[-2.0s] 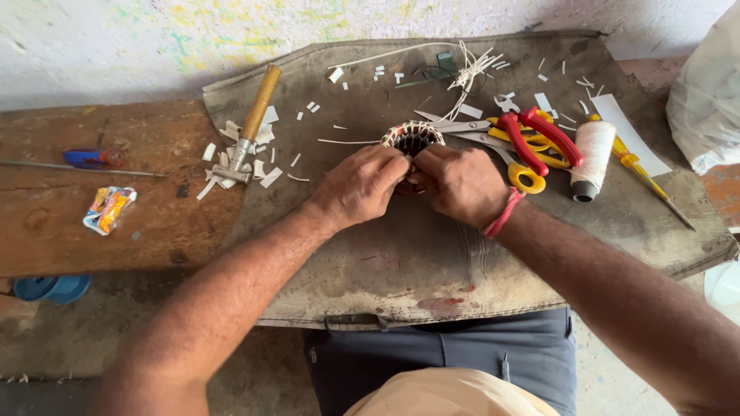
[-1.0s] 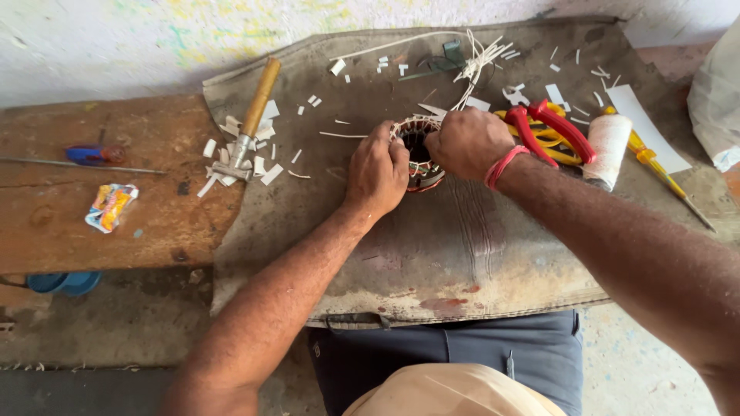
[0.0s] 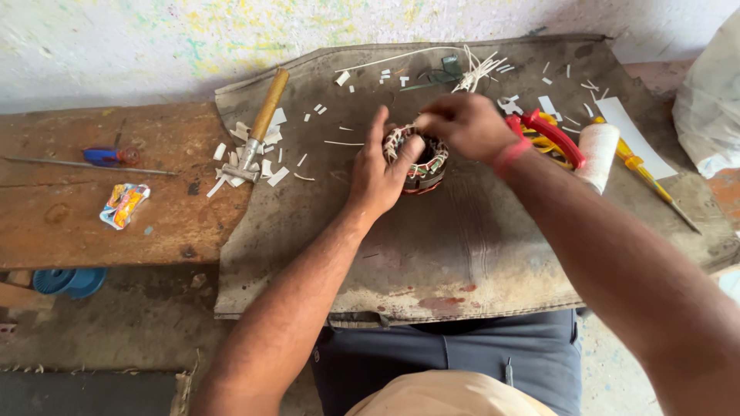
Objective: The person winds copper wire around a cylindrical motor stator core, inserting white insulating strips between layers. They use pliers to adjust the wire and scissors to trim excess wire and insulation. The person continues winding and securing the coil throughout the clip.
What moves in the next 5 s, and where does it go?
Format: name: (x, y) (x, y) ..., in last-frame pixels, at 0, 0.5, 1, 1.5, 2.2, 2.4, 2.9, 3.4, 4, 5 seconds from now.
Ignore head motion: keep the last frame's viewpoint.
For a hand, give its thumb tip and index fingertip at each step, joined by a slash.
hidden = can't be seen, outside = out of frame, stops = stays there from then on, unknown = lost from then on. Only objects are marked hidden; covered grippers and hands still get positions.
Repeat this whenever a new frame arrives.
copper-wound motor stator: (417, 158) (424, 145) (425, 143) (428, 146) (441, 153) (443, 156) (432, 149) (411, 144) (411, 147) (432, 153)
left hand: (420, 141)/(382, 106) (425, 178)/(417, 118) (424, 173)/(440, 134) (428, 171)/(441, 136) (429, 177)/(364, 100) (436, 186)/(390, 101) (432, 181)/(441, 100) (398, 171)/(448, 140) (396, 146)/(363, 117) (415, 205)/(418, 147)
right hand: (423, 123)/(427, 115) (471, 128)/(453, 132) (436, 159)/(437, 163) (436, 156)/(431, 160) (453, 148)/(451, 117) (450, 152)/(448, 113) (438, 168)/(447, 107) (476, 130)/(477, 105) (481, 116)/(457, 117) (458, 167)/(475, 133)

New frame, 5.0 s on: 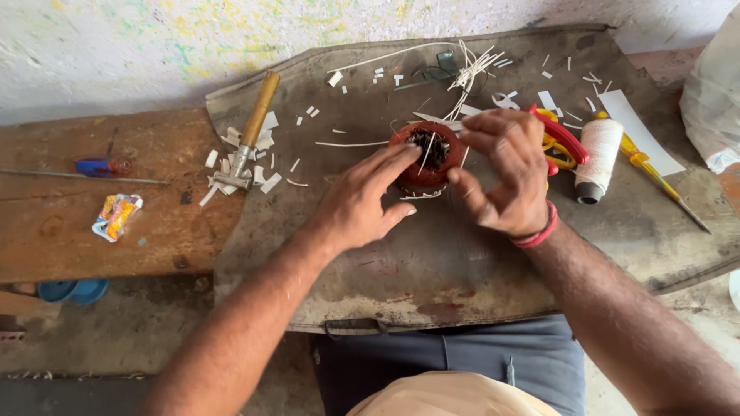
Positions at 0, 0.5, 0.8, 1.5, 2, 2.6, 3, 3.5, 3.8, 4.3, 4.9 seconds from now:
left hand: (410, 209)/(411, 150) (410, 195)/(424, 169) (405, 188)/(412, 161) (420, 187)/(434, 171) (422, 194)/(428, 169) (428, 184)/(414, 166) (432, 178)/(418, 166) (425, 183)/(424, 149) (436, 192)/(438, 161) (438, 189)/(433, 166) (426, 168)/(425, 168)
right hand: (451, 172)/(469, 136) (437, 206)/(444, 156) (437, 205)/(443, 160) (436, 204)/(444, 159) (435, 192)/(436, 151) (443, 178)/(444, 160) (439, 174)/(444, 157) (445, 177)/(438, 152) (456, 178)/(443, 151) (454, 161)/(444, 144) (451, 172)/(448, 158)

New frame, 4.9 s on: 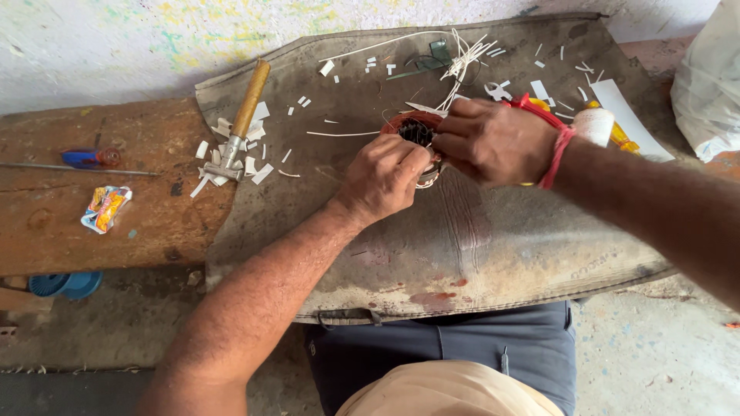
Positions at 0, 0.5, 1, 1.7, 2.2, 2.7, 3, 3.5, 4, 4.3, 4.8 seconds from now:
left hand: (421, 160)/(420, 160) (420, 173)/(427, 157) (421, 175)/(423, 167) (416, 163)/(410, 162) (415, 163)/(410, 161) (430, 170)/(409, 162) (426, 164)/(409, 162) (348, 151)/(337, 128) (350, 152)/(346, 146) (365, 164)/(357, 148) (435, 179)/(422, 161)
right hand: (446, 163)/(443, 149) (442, 167)/(447, 148) (440, 163)/(440, 152) (426, 160)/(427, 157) (420, 163)/(437, 156) (438, 165)/(426, 138) (439, 162)/(437, 148) (426, 178)/(435, 131) (420, 183)/(429, 152) (459, 149)/(428, 134) (447, 171)/(430, 141)

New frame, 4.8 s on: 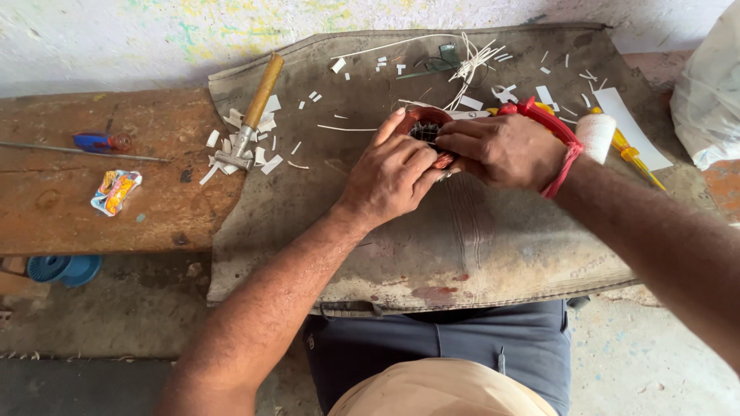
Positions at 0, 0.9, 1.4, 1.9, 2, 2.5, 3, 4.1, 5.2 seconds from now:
left hand: (445, 176)/(433, 158) (438, 160)/(430, 161) (427, 168)/(431, 160) (440, 171)/(431, 168) (436, 175)/(429, 155) (368, 183)/(364, 160) (432, 195)/(431, 146) (437, 163)/(433, 147) (422, 160)/(419, 159)
right hand: (456, 169)/(441, 139) (446, 163)/(443, 152) (439, 160)/(431, 151) (441, 158)/(440, 153) (441, 159)/(436, 146) (414, 185)/(427, 151) (457, 189)/(441, 143) (450, 167)/(454, 150) (462, 166)/(448, 142)

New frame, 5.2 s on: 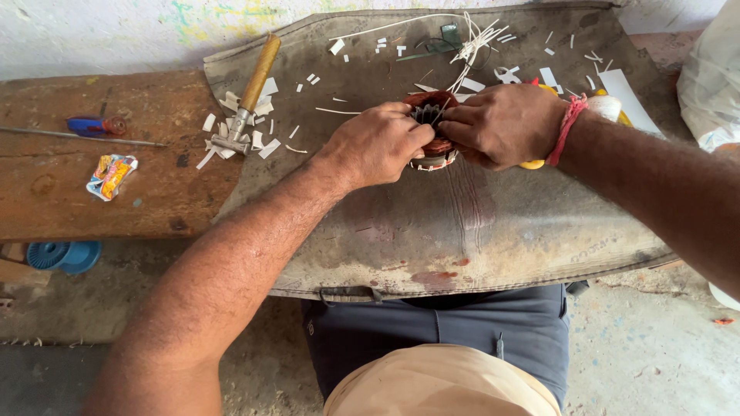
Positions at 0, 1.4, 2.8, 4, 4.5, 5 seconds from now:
left hand: (422, 144)/(419, 144) (435, 150)/(420, 143) (422, 185)/(418, 115) (426, 141)/(421, 131) (428, 161)/(428, 135) (433, 147)/(421, 144)

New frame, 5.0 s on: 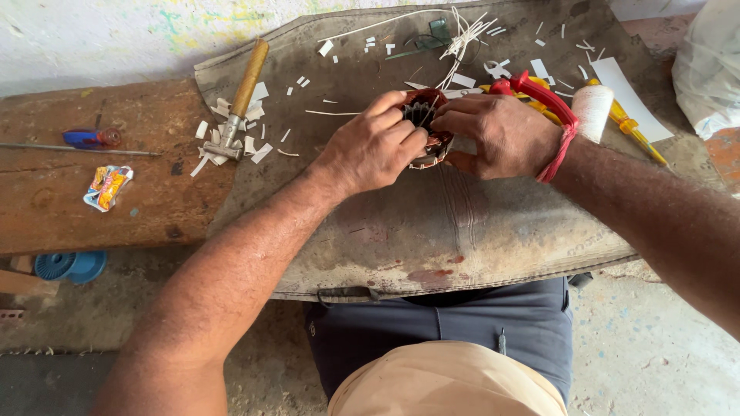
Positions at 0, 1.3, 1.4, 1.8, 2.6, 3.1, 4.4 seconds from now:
left hand: (424, 145)/(413, 141) (426, 145)/(418, 147) (425, 146)/(417, 148) (409, 164)/(383, 95) (435, 160)/(420, 148) (429, 150)/(418, 144) (423, 136)/(412, 124)
right hand: (450, 161)/(436, 127) (439, 157)/(434, 139) (435, 153)/(436, 143) (432, 177)/(426, 117) (440, 155)/(434, 131) (434, 148)/(440, 143) (439, 133)/(420, 116)

